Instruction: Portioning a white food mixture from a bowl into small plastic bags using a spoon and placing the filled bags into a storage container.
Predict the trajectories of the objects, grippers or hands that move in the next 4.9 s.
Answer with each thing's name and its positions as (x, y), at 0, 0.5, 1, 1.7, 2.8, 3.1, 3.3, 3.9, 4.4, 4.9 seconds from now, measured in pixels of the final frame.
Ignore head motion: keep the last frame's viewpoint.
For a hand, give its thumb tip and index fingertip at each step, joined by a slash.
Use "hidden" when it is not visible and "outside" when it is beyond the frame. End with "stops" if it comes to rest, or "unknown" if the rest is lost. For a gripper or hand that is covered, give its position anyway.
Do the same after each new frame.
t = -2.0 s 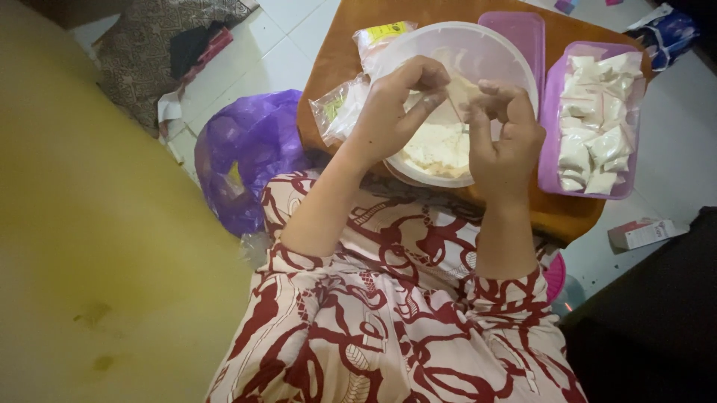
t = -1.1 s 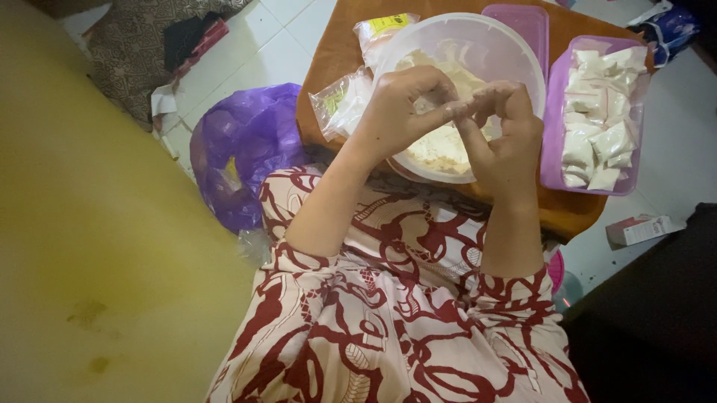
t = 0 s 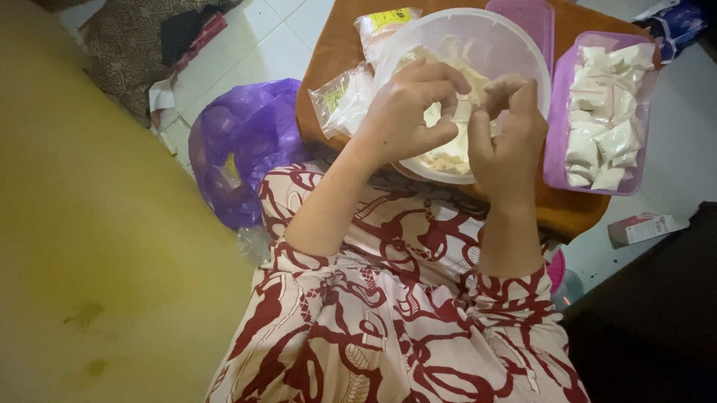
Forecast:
small clear zip bag: (468, 98) (456, 94) (457, 98) (481, 87) (474, 98) (465, 98) (464, 95) (465, 92) (430, 85) (425, 91)
left hand: (452, 118)/(436, 123) (447, 103)/(445, 98) (449, 92)/(444, 52) (455, 102)/(458, 41) (460, 121)/(475, 77) (464, 114)/(461, 79) (459, 116)/(464, 76) (466, 119)/(459, 78) (459, 95)/(442, 76) (452, 105)/(435, 80)
right hand: (482, 114)/(488, 94) (464, 121)/(454, 100) (495, 118)/(472, 114) (517, 115)/(493, 106) (494, 110)/(459, 113) (491, 103)/(464, 107) (458, 112)/(460, 110) (462, 107)/(465, 113) (546, 103)/(557, 82) (503, 124)/(503, 129)

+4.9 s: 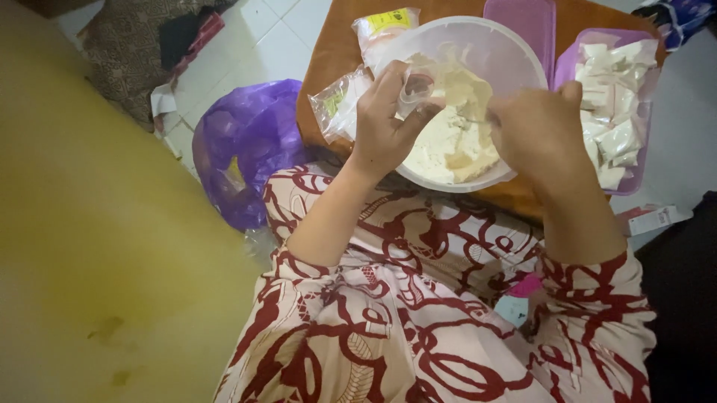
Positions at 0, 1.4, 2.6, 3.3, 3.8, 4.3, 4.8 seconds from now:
small clear zip bag: (417, 92) (449, 98) (418, 103) (437, 109) stops
long metal spoon: (488, 121) (545, 82) (483, 85) (564, 78) (499, 113) (482, 141) (492, 138)
left hand: (444, 106)/(427, 81) (464, 119)/(439, 94) (446, 122)/(431, 97) (461, 132)/(437, 91) (461, 131)/(437, 92) (462, 139)/(444, 94) (457, 136)/(437, 97)
right hand: (499, 122)/(499, 127) (649, 57)/(632, 60) (516, 62)/(511, 60) (694, 57)/(673, 60) (553, 97)/(556, 102) (497, 152)/(503, 148) (522, 157)/(535, 158)

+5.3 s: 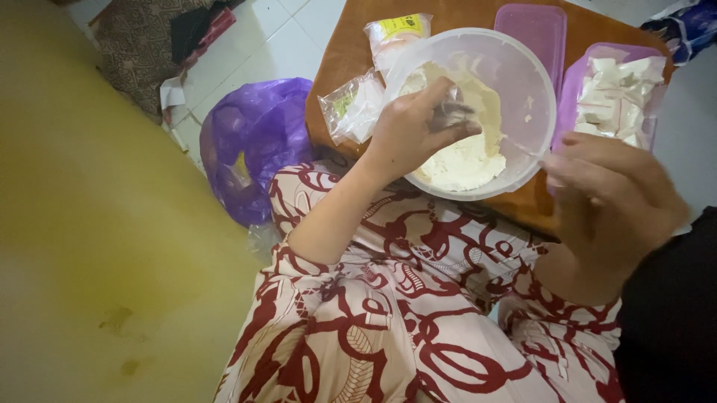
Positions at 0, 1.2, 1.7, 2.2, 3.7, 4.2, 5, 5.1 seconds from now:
small clear zip bag: (453, 109) (429, 92) (410, 86) (430, 94) (474, 86) (468, 75) (477, 79) (472, 82)
long metal spoon: (519, 147) (484, 88) (531, 81) (534, 93) (469, 127) stops
left hand: (476, 130)/(453, 95) (463, 110)/(443, 82) (425, 90)/(432, 83) (439, 87)/(454, 82) (449, 85)/(447, 76) (447, 78)/(443, 70) stops
right hand: (560, 168)/(553, 167) (511, 67)/(508, 71) (597, 52)/(592, 51) (594, 67)/(584, 74) (550, 82)/(556, 61) (471, 131)/(476, 117) (514, 113)/(550, 60) (499, 116)/(551, 59)

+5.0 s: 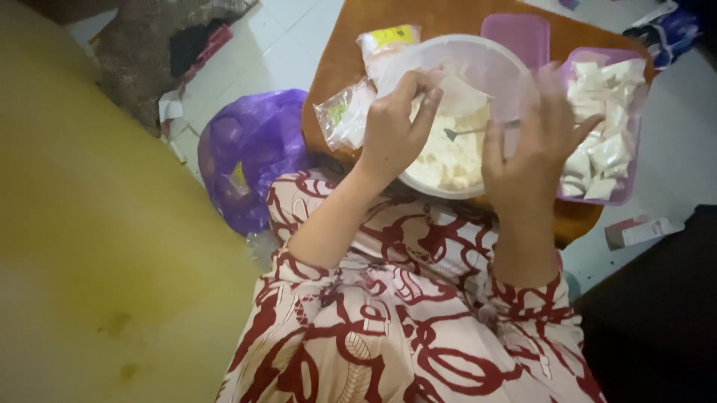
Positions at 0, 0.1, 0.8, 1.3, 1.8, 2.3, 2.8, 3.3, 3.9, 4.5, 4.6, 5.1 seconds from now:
small clear zip bag: (460, 92) (457, 95) (456, 93) (453, 98) (449, 106) (260, 96) hidden hidden hidden hidden hidden hidden
small clear zip bag: hidden hidden hidden hidden hidden hidden hidden hidden (333, 130) (464, 101) (467, 99) (470, 110)
left hand: (435, 96)/(428, 91) (433, 96)/(427, 87) (433, 93)/(427, 87) (434, 98)/(426, 94) (439, 110)/(436, 93) (271, 89)/(255, 82) (286, 124)/(268, 117) (359, 156)/(360, 141) (339, 127)/(338, 113) (435, 94)/(441, 88) (446, 95)/(447, 90) (445, 103)/(448, 93)
right hand: (498, 123)/(528, 72) (484, 126)/(529, 72) (472, 128)/(508, 70) (454, 123)/(462, 112) (473, 121)/(475, 116) (470, 125)/(475, 126) (472, 127)/(475, 126) (471, 127)/(476, 126) (472, 122)/(478, 123) (486, 113)/(485, 109) (487, 109)/(484, 112) (488, 114)/(498, 99)

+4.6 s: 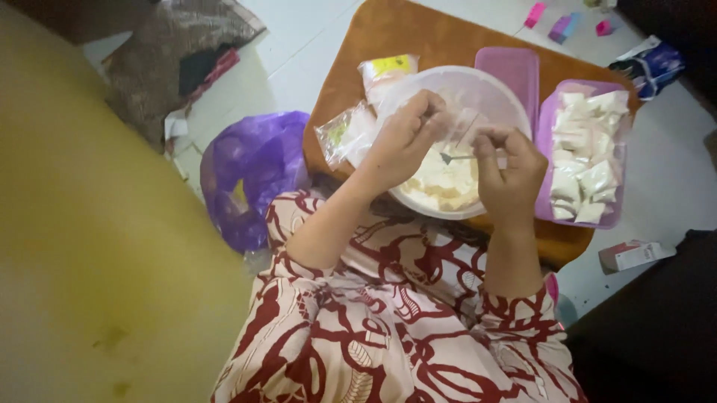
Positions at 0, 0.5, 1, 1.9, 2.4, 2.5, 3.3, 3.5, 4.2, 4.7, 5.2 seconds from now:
small clear zip bag: (462, 125) (465, 136) (471, 133) (467, 137) (474, 136) (465, 139) (462, 139) (462, 138) (464, 126) (462, 126) (463, 119)
left hand: (442, 121)/(443, 117) (442, 128)/(444, 120) (453, 131)/(450, 125) (461, 147)/(459, 129) (455, 138)/(449, 123) (454, 132)/(445, 120) (453, 139)/(447, 118) (454, 140)/(446, 116) (452, 137)/(435, 122) (450, 139)/(436, 120) (453, 142)/(441, 118)
right hand: (479, 136)/(477, 138) (481, 140)/(490, 127) (486, 139)/(496, 120) (456, 148)/(472, 128) (483, 142)/(494, 138) (477, 143)/(491, 138) (468, 151)/(468, 138) (461, 150)/(466, 140) (461, 150)/(467, 151) (459, 145)/(465, 145) (461, 143)/(469, 140)

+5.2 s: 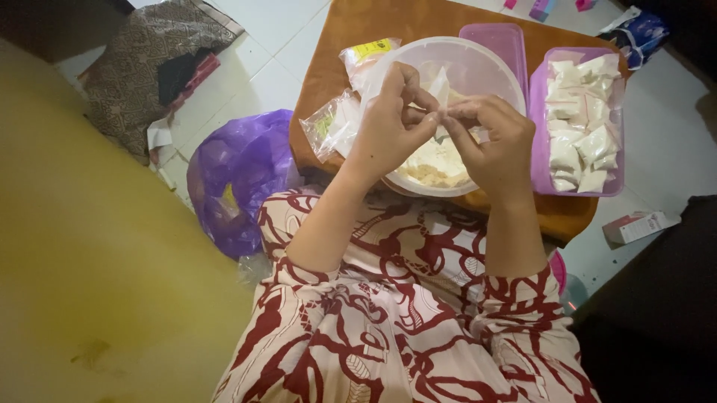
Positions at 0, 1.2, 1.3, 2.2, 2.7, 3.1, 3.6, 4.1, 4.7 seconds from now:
small clear zip bag: (440, 92) (447, 111) (448, 111) (444, 117) (445, 121) (445, 111) (443, 113) (445, 117) (448, 117)
left hand: (433, 118)/(416, 93) (443, 123)/(426, 98) (440, 124)/(426, 99) (434, 125)/(422, 99) (442, 125)/(422, 88) (431, 126)/(413, 104) (429, 123)/(409, 100) (432, 127)/(409, 106) (433, 131)/(415, 104)
right hand: (442, 119)/(449, 115) (458, 125)/(453, 124) (462, 122)/(459, 119) (449, 126)/(449, 126) (450, 127)/(450, 123) (457, 126)/(456, 123) (459, 122)/(458, 120) (443, 132)/(448, 101) (454, 124)/(455, 112)

